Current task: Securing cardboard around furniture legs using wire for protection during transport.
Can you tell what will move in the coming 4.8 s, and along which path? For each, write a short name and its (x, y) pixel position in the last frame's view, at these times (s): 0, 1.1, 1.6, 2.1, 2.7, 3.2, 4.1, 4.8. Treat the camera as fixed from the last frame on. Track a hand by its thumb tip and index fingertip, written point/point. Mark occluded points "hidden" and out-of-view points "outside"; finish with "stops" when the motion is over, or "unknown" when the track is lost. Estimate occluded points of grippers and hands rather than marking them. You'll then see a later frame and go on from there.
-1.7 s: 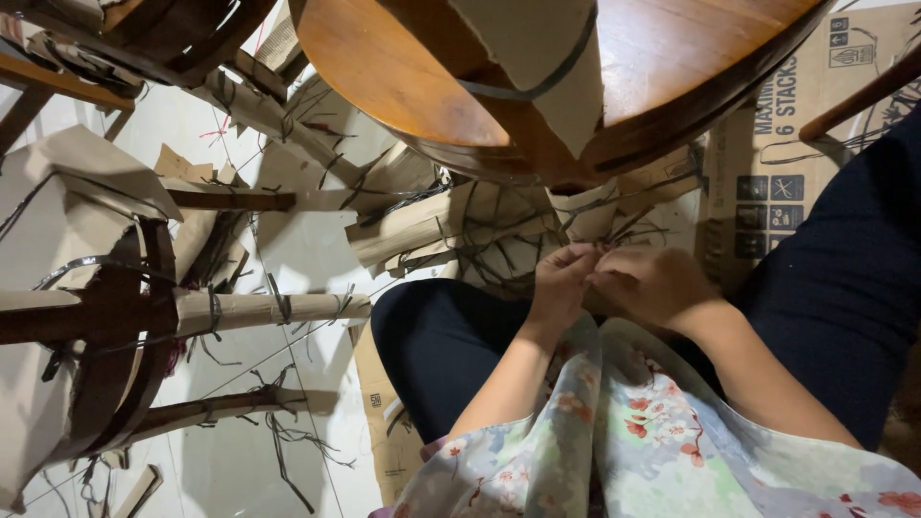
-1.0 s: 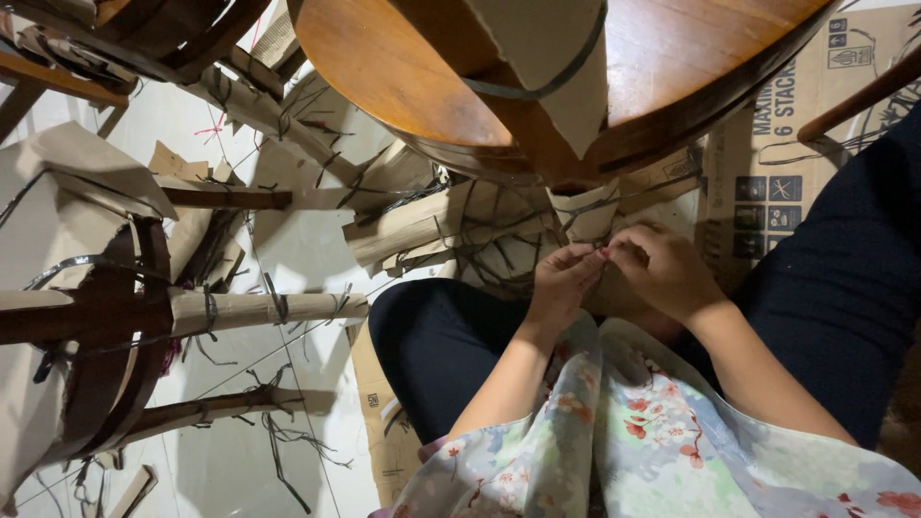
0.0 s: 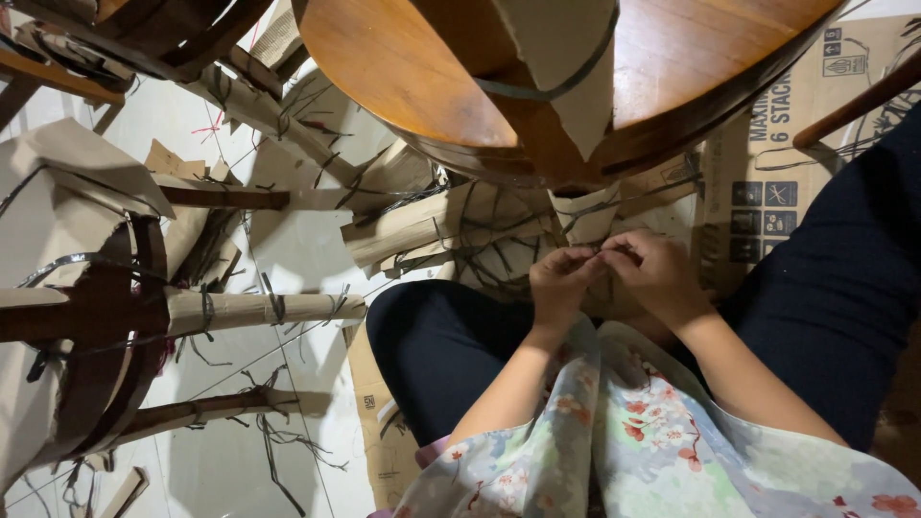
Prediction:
left hand: (601, 255)/(590, 250) (590, 249)/(567, 243) (588, 250)/(569, 246) (588, 252)/(566, 248) (590, 252)/(568, 248) (592, 254)/(569, 249) (592, 255)/(572, 251) (580, 255)/(569, 251)

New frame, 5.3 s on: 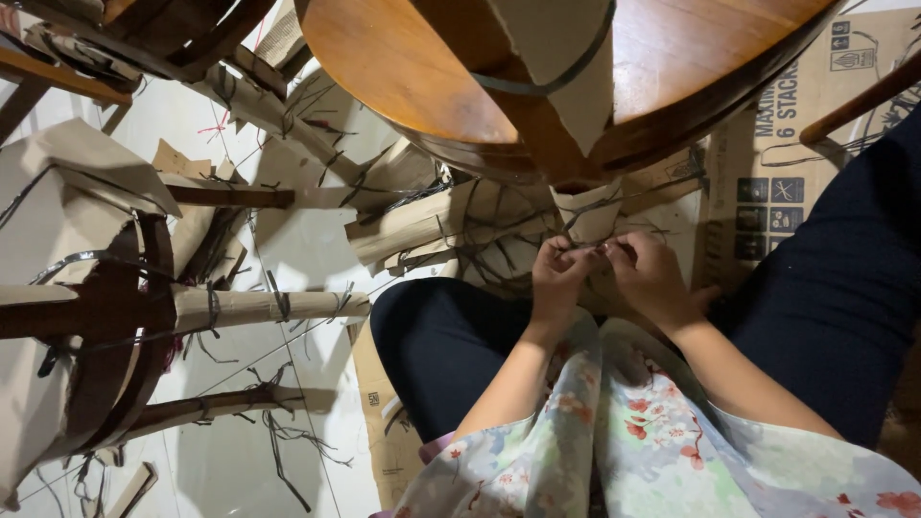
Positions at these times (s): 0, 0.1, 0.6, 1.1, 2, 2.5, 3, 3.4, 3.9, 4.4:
black tying string: (600, 249) (600, 248) (593, 250) (592, 248) (595, 255) (588, 240) (598, 241) (597, 258) (587, 269) (575, 273)
left hand: (588, 252)/(567, 245) (589, 253)/(567, 246) (587, 256)/(566, 251) (588, 249)/(569, 239) (574, 263)/(548, 264) (560, 247)/(534, 253) (565, 250)/(555, 246) (570, 267)/(565, 247) (558, 271)/(565, 266) (568, 275)/(572, 270)
right hand: (605, 248)/(613, 243) (604, 248)/(613, 243) (600, 251)/(605, 243) (600, 251)/(601, 242) (611, 250)/(608, 244) (614, 233)/(625, 242) (627, 273)/(637, 248) (603, 294)/(611, 289) (599, 291)/(624, 299) (562, 293)/(574, 279)

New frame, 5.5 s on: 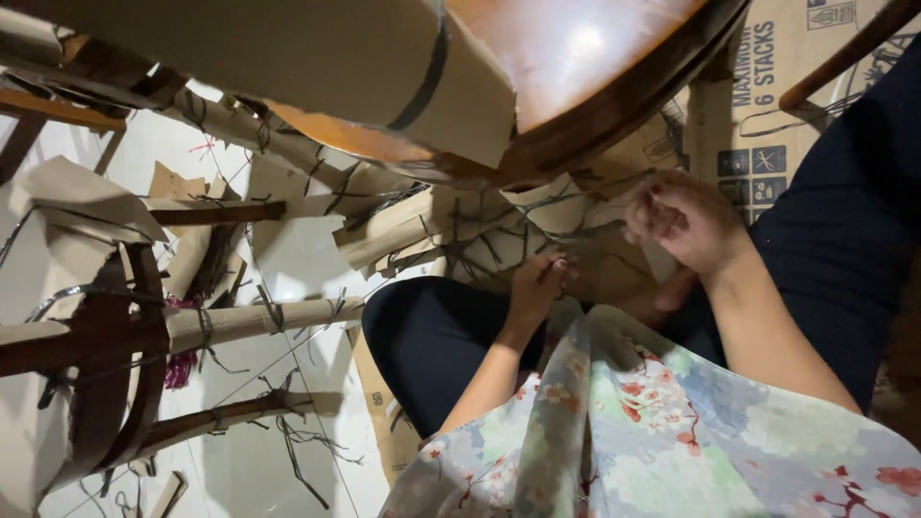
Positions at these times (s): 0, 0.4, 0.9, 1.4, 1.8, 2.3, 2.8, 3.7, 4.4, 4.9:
black tying string: (578, 242) (579, 246) (576, 239) (559, 240) (562, 235) (562, 236) (560, 237) (553, 236) (514, 238) (520, 244)
left hand: (565, 261)/(564, 258) (554, 253)/(561, 255) (556, 254)/(564, 256) (555, 247)/(536, 232) (563, 244)/(540, 223) (567, 241)/(547, 214) (564, 245)/(548, 222) (566, 243)/(549, 204) (525, 241)/(508, 215) (502, 262)/(496, 240)
right hand: (649, 191)/(652, 208) (601, 251)/(614, 250) (618, 206)/(615, 219) (553, 243)/(590, 233) (560, 233)/(588, 232) (556, 232)/(588, 231) (548, 233)/(579, 224) (550, 233)/(576, 229) (500, 238)/(524, 222) (532, 276)/(546, 243)

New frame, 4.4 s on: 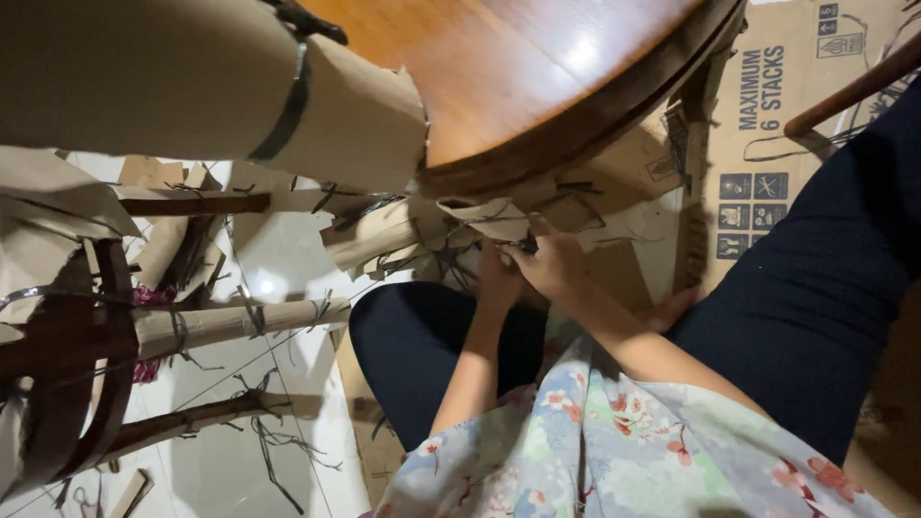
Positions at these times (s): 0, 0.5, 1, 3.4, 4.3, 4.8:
round-seat wooden chair with cardboard-wrapped legs: (504, 72) (504, 72) (504, 72) (504, 72) (504, 72) outside
black tying string: (512, 245) (518, 251) (479, 265) hidden hidden hidden
bundle of curled cardboard sheets with strings: (403, 233) (403, 233) (403, 233) (573, 318) (703, 181) (676, 207)
left hand: (523, 248)/(506, 220) (500, 269)/(494, 245) (456, 261)/(460, 240) (460, 339)/(429, 295) (515, 256)/(478, 239) (504, 226)/(463, 216)
right hand: (499, 244)/(525, 229) (528, 284)/(544, 250) (480, 294)/(482, 280) (538, 269)/(526, 235) (662, 206)/(697, 195) (690, 30)/outside

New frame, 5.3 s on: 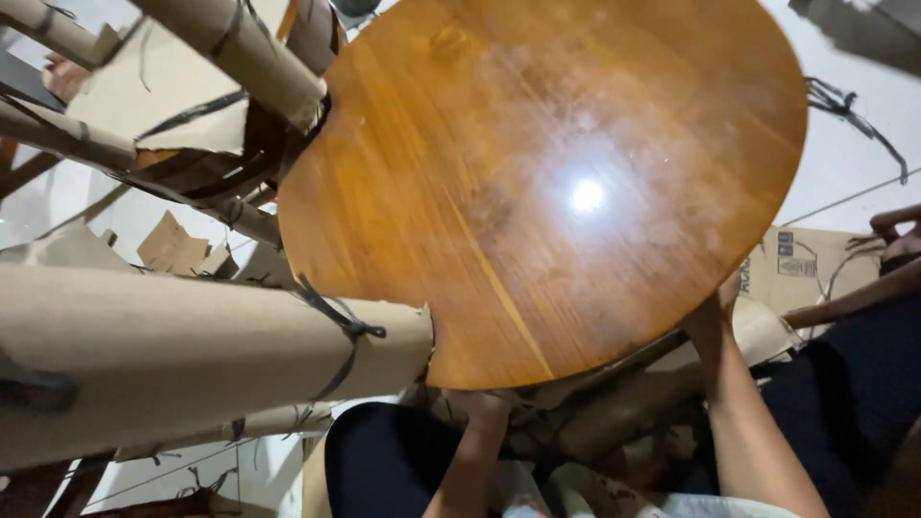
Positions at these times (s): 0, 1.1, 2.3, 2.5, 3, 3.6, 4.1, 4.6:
round-seat wooden chair with cardboard-wrapped legs: (544, 187) (619, 71) (588, 24) (561, 78) stops
bundle of curled cardboard sheets with strings: (655, 388) (655, 388) (655, 388) (655, 388) (662, 381) (622, 339) stops
left hand: (444, 364)/(459, 336) (500, 214)/(471, 191) (567, 339)/(542, 295) (577, 427)/(563, 392) (565, 422)/(545, 383) (532, 415)/(524, 380) (564, 458)/(563, 414) (578, 459)/(579, 433)
right hand: (669, 235)/(691, 218) (660, 230)/(721, 208) (626, 234)/(689, 221) (633, 309)/(699, 269) (657, 395)/(715, 376) (629, 420)/(628, 396) (651, 431)/(650, 415) (667, 449)/(708, 429)

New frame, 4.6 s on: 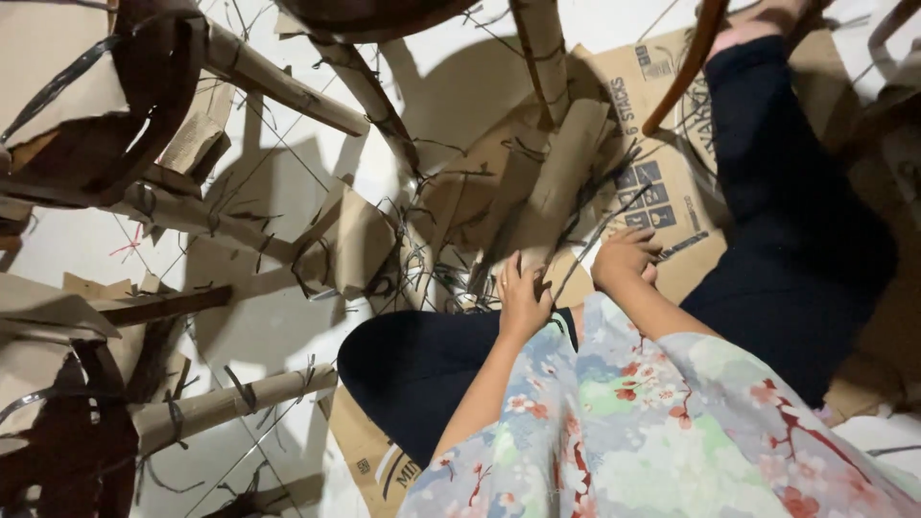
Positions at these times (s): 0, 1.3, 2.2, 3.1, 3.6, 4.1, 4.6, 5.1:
small folded cardboard sheet: (350, 242) (350, 242) (350, 242) (385, 224) (514, 248) (667, 180) (594, 248) (589, 245)
left hand: (549, 293)/(542, 274) (545, 290)/(556, 277) (397, 259)/(372, 245) (423, 258)/(399, 237) (494, 233)/(493, 239) (577, 263)/(591, 249) (559, 274)/(534, 247) (556, 284)/(544, 264)
right hand: (613, 260)/(637, 229) (560, 277)/(581, 268) (409, 248)/(417, 239) (453, 242)/(450, 242) (531, 258)/(532, 190) (732, 195)/(731, 192) (638, 231)/(650, 215) (650, 257)/(661, 249)

